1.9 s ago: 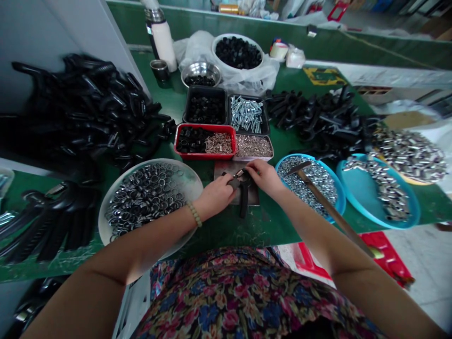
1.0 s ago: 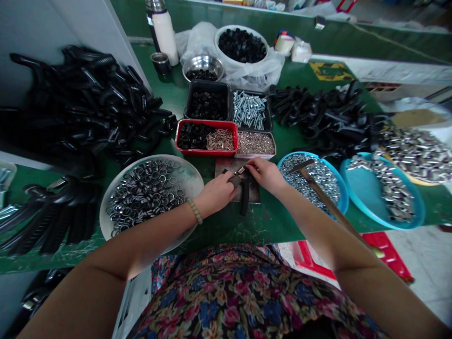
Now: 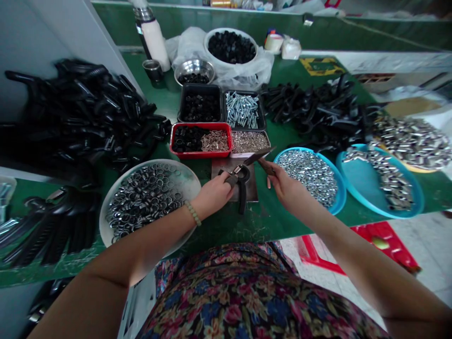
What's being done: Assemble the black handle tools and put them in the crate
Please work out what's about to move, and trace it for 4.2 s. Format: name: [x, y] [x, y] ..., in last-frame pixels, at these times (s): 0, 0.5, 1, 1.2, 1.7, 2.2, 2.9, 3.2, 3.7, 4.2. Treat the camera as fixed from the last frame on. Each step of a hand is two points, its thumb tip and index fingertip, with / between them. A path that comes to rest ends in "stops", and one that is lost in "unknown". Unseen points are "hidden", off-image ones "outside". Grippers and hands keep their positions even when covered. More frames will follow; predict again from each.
wooden-handled hammer: [268, 169] [258, 169] [256, 180] [273, 178] [290, 172] [286, 175] [257, 188] [255, 186] [324, 199] [324, 199]
assembled black hand gripper: [240, 184] [239, 185] [235, 185] [235, 185] [235, 185] [241, 182] [234, 186] [235, 186] [236, 182] [258, 184]
left hand: [233, 189]/[233, 184] [233, 189]/[231, 190] [228, 145]/[224, 142] [245, 137]/[243, 139] [251, 140]/[249, 141] [241, 180]/[234, 180] [220, 203]/[224, 193] [220, 199]/[221, 192] [203, 139]/[203, 143] [217, 155]/[219, 150]
right hand: [273, 179]/[269, 165] [264, 179]/[259, 166] [263, 190]/[257, 172] [271, 187]/[266, 168] [284, 183]/[282, 169] [279, 185]/[278, 170] [263, 198]/[259, 179] [262, 197]/[254, 181] [271, 185]/[278, 184] [270, 179]/[266, 191]

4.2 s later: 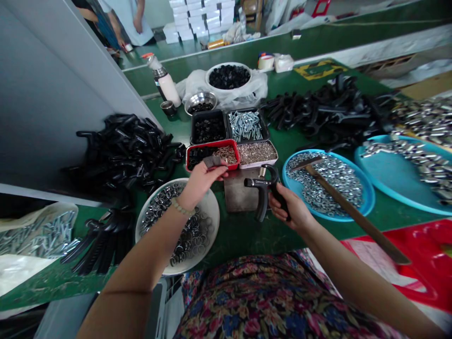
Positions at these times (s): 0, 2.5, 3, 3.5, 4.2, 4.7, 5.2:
stack of black hand grippers: [105, 239] [61, 250] [69, 277] [78, 256] outside [131, 301] [137, 300]
left hand: [225, 168]/[226, 164] [64, 285]/[77, 262] [75, 309]/[94, 271] [88, 285]/[96, 260] outside [128, 296]/[137, 291] [135, 291]/[144, 285]

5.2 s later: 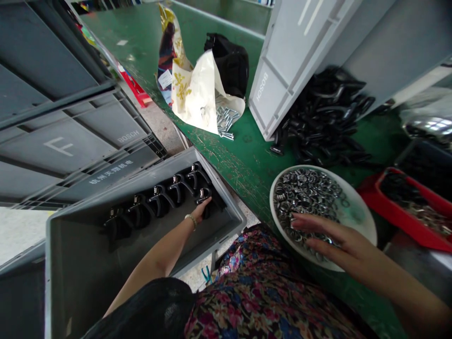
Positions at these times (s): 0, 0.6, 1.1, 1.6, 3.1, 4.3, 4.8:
left hand: [212, 195]/[215, 197] [210, 189]/[215, 193] [212, 188]/[217, 193] [210, 186]/[220, 196] [391, 195]/[382, 198] outside outside
right hand: [306, 237]/[292, 215] [328, 249]/[311, 225] [375, 283]/[348, 251] [390, 291]/[365, 259] outside outside outside

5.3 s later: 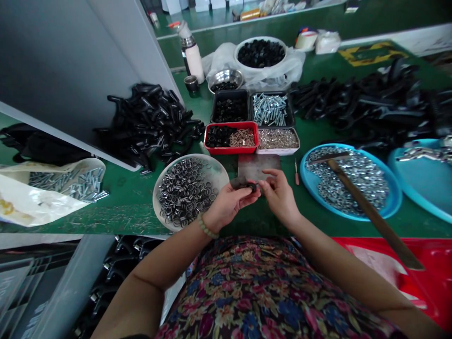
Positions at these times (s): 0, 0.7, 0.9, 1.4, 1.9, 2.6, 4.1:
silver bolt: hidden [253, 186] [264, 181] [378, 187] [369, 183] [360, 183] [282, 183]
small black knob: [253, 187] [261, 197] [295, 196] [394, 195] [371, 195] [363, 195] [291, 183]
left hand: [254, 189]/[254, 183] [227, 170]/[225, 170] [265, 184]/[259, 170] [336, 183]/[334, 187] [330, 183]/[326, 187] [329, 186]/[327, 189] [263, 167]/[277, 174]
right hand: [258, 183]/[259, 182] [263, 199]/[257, 195] [277, 199]/[266, 189] [395, 198]/[395, 189] [375, 198]/[374, 191] [366, 197]/[365, 192] [292, 180]/[285, 177]

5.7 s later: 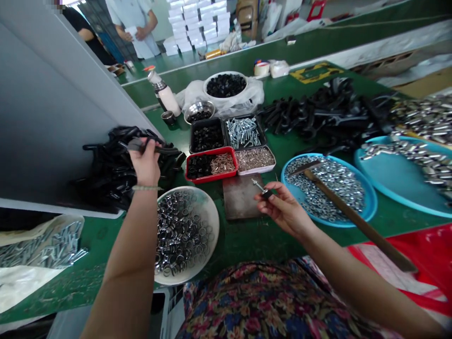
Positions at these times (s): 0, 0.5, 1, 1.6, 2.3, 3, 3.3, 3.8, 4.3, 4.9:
wooden-handled hammer: [340, 203] [340, 203] [340, 203] [340, 203] [340, 203] [340, 203] [340, 203] [340, 203] [288, 181] [309, 176]
silver bolt: [258, 186] [250, 200] [257, 215] [258, 218] hidden hidden hidden hidden hidden hidden
small black knob: [267, 195] [257, 211] [263, 223] [264, 221] [253, 223] hidden hidden hidden hidden hidden
short black plastic handle: [141, 145] [237, 213] [241, 209] [242, 217] [244, 215] [240, 195] [243, 196] stops
left hand: [156, 144]/[153, 140] [250, 197]/[240, 190] [257, 210]/[250, 193] [260, 225]/[249, 192] [260, 229]/[250, 199] [242, 204]/[245, 192] [246, 204]/[242, 184] [246, 204]/[240, 184] [245, 203]/[240, 184] [247, 199]/[248, 190]
right hand: [268, 195]/[267, 190] [263, 213]/[254, 207] [266, 228]/[260, 221] [267, 222]/[264, 215] [256, 224]/[256, 212] [223, 158]/[223, 158] [249, 182]/[248, 183] [250, 190]/[248, 189] [288, 187]/[284, 177] [304, 183]/[303, 171]

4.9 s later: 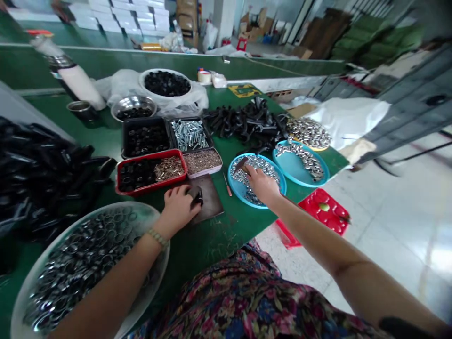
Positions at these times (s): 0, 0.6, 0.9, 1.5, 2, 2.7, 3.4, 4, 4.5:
wooden-handled hammer: [248, 171] [272, 189] stops
short black plastic handle: [196, 197] [200, 191] [205, 195] [196, 199] [206, 195] [202, 202] [169, 187] [184, 235] [183, 238]
metal spring: hidden hidden [252, 170] [206, 194] [205, 180] [185, 179] [142, 171] [181, 203] [193, 204]
long curved black handle: hidden hidden hidden hidden hidden [242, 158] [178, 251] [211, 217] [235, 229]
left hand: [199, 202]/[200, 192] [211, 184]/[198, 177] [218, 193]/[206, 182] [213, 199]/[198, 176] [213, 187]/[213, 184] [193, 181]/[194, 186] [151, 173]/[153, 177] [189, 210]/[192, 206] [198, 214]/[192, 216]
right hand: [245, 178]/[244, 168] [308, 153]/[306, 154] [258, 172]/[256, 167] [210, 192]/[210, 189] [234, 153]/[226, 149] [237, 159]/[237, 152] [189, 263]/[178, 248] [205, 196]/[205, 202] [202, 196]/[212, 210]

